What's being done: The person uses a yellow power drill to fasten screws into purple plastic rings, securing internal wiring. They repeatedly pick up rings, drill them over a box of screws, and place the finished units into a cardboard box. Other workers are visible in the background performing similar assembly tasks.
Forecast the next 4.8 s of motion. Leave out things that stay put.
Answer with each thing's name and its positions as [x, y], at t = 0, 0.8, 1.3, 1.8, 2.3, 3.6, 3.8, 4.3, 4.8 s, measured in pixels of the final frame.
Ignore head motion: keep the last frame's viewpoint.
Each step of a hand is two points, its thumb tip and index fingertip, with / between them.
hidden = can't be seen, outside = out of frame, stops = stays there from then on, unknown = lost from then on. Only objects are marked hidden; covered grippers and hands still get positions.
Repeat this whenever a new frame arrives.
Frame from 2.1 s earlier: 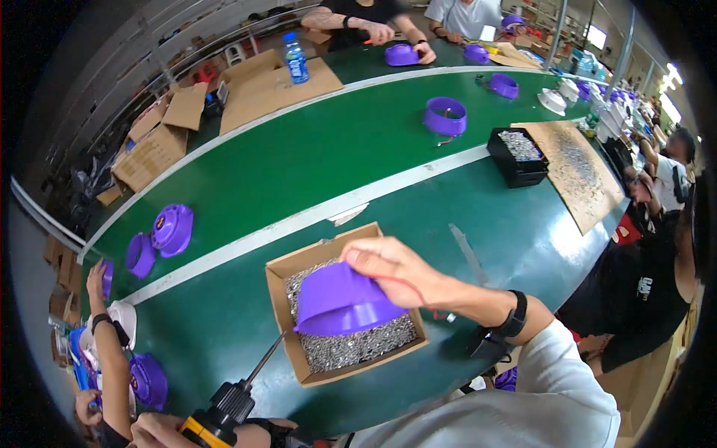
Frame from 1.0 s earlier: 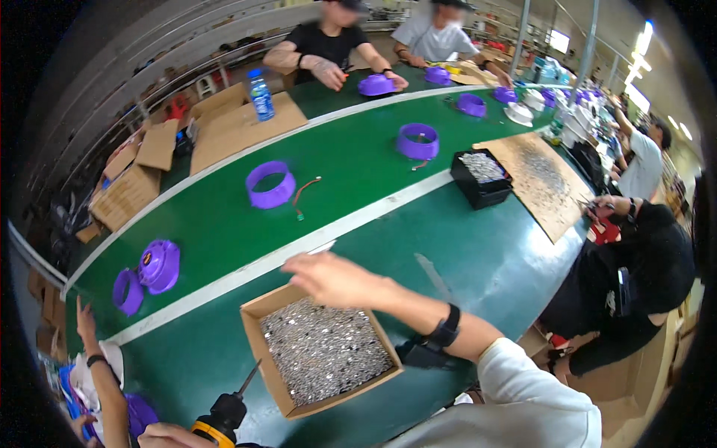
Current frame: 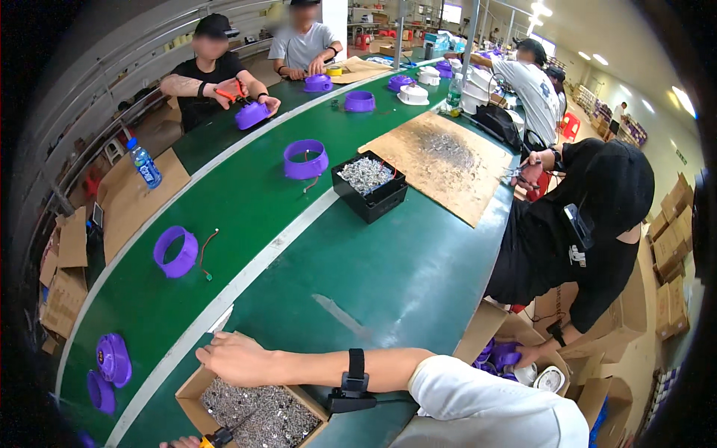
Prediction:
yellow power drill: [215, 440] [217, 440] [222, 440] [224, 438] [224, 438] outside stops
purple motor housing: [113, 358] [113, 358] [113, 358] [113, 358] [113, 358] [113, 358] [113, 358] [113, 358] [145, 313]
left hand: outside/[171, 447] outside outside outside/[178, 446] outside/[180, 446] outside/[177, 441] outside/[177, 441] outside/[181, 438] [180, 445]/[184, 435]
right hand: [225, 367]/[211, 354] [217, 366]/[215, 357] [217, 368]/[216, 357] [222, 367]/[211, 353] [217, 369]/[214, 356] [221, 360]/[220, 352] [221, 362]/[220, 353] [211, 354]/[202, 348] [160, 352]/[159, 347]

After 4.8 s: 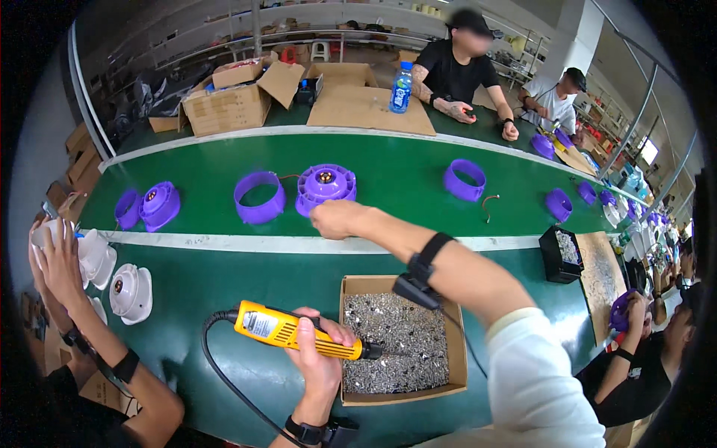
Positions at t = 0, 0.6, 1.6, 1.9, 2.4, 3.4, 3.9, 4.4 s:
yellow power drill: [297, 332] [301, 331] [297, 433] [348, 436] [398, 392] [482, 334] [487, 327] [491, 322]
purple plastic ring: [259, 197] [273, 199] [439, 325] [452, 326] [442, 317] [426, 320] stops
red wire with connector: [288, 176] [312, 175] [498, 326] [512, 354] [498, 373] [466, 358] [467, 357] [472, 352]
purple motor housing: [326, 188] [360, 144] stops
left hand: [306, 319]/[314, 312] [312, 320]/[318, 313] outside/[280, 401] outside/[327, 426] outside/[387, 384] [500, 347]/[461, 315] [505, 344]/[466, 310] [508, 341]/[471, 314]
right hand: [331, 229]/[328, 224] [288, 210]/[287, 206] [403, 367]/[400, 353] [449, 335]/[432, 319] [414, 364]/[419, 347] [429, 356]/[430, 355] stops

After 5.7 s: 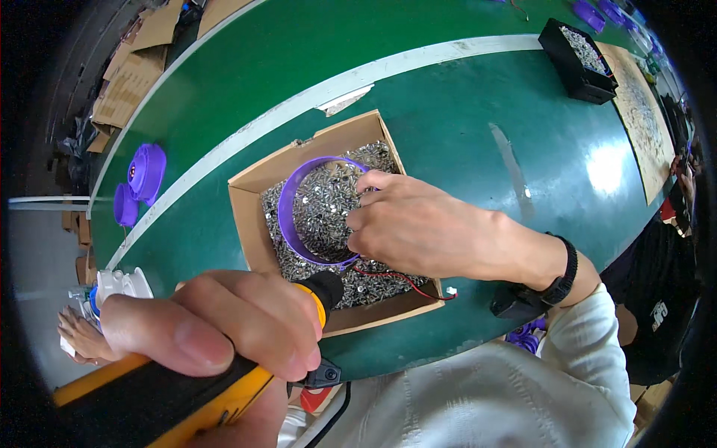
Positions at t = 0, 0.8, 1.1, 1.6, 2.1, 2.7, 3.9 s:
yellow power drill: [179, 386] outside [157, 413] [183, 313] [209, 277] [209, 275] hidden
purple plastic ring: [330, 212] [320, 209] [322, 205] [302, 203] [316, 119] outside outside
red wire with connector: [406, 279] [390, 274] [390, 267] [399, 267] [344, 203] [322, 62] [322, 62]
left hand: outside/[184, 333] outside/[305, 326] [178, 441]/[168, 334] [156, 319]/[162, 294] [179, 273]/[195, 257] [183, 267]/[198, 256] [266, 275]/[278, 288]
right hand: [382, 250]/[382, 250] [366, 246]/[375, 243] [370, 246]/[372, 239] [333, 263]/[327, 252] [291, 145]/[277, 134] [353, 44]/[343, 15] [497, 342]/[511, 331]

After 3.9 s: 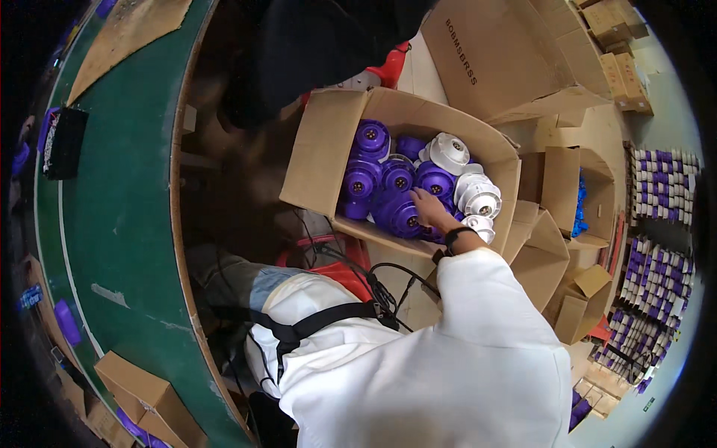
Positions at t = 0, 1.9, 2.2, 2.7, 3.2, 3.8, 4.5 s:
purple motor housing: [403, 216] [94, 177] stops
white motor housing: [479, 198] [479, 198] [479, 198] [475, 193] [444, 184] [172, 294] [113, 224]
right hand: [420, 215]/[414, 193] [410, 199]/[409, 186] [403, 210]/[408, 197] [483, 207]/[487, 182] [455, 193]/[461, 172] [140, 297]/[170, 266] [119, 276]/[81, 271]

